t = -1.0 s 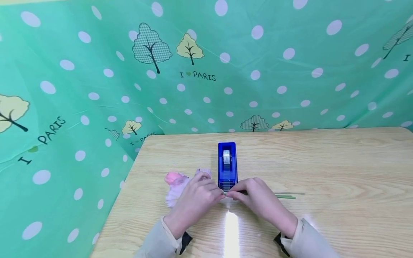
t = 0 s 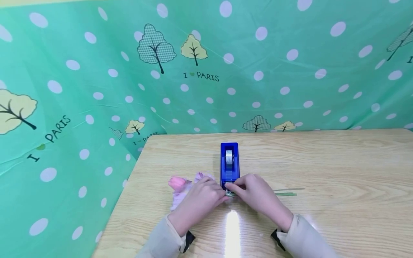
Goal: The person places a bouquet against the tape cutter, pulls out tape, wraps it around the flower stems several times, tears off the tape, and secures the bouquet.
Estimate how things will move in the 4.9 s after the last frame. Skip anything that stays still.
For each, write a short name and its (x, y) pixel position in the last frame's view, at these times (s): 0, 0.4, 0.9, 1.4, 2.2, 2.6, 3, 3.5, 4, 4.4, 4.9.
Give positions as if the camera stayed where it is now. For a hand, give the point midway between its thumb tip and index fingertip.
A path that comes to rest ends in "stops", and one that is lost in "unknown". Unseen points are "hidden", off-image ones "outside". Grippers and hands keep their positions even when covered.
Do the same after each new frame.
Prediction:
bouquet of pink and lilac flowers: (228, 193) (228, 194) (229, 195) (230, 200) (232, 192) (230, 176) (225, 170) (231, 178) (230, 177) (227, 171) (227, 174)
left hand: (225, 200) (224, 200) (224, 199) (227, 205) (227, 198) (224, 182) (222, 177) (228, 186) (227, 185) (224, 178) (225, 180)
right hand: (227, 193) (227, 191) (227, 191) (229, 200) (240, 183) (238, 176) (231, 185) (233, 171) (233, 179) stops

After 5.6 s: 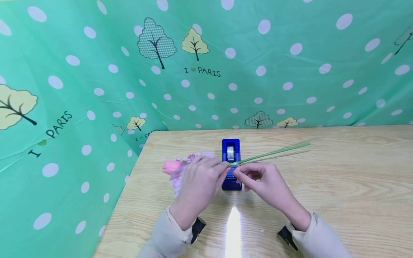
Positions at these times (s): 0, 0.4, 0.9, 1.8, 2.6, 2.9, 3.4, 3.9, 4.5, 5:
bouquet of pink and lilac flowers: (232, 165) (232, 167) (234, 168) (234, 169) (232, 171) (231, 171) (229, 152) (238, 143) (245, 144) (261, 145)
left hand: (227, 168) (228, 170) (229, 170) (228, 167) (226, 167) (228, 165) (243, 179) (255, 193) (256, 194) (268, 194)
right hand: (233, 175) (233, 176) (234, 177) (235, 177) (244, 182) (242, 182) (242, 175) (241, 173) (243, 172) (258, 173)

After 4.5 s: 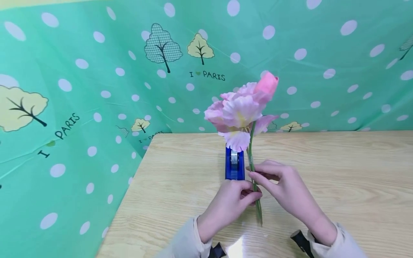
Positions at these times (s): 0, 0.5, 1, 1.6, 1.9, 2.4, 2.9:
bouquet of pink and lilac flowers: (249, 147) (264, 148) (289, 145) (319, 147) (315, 157) (312, 165) (310, 169)
left hand: (260, 198) (272, 198) (298, 196) (326, 201) (326, 206) (322, 217) unknown
right hand: (247, 175) (261, 177) (288, 173) (315, 172) (312, 178) (314, 190) (316, 192)

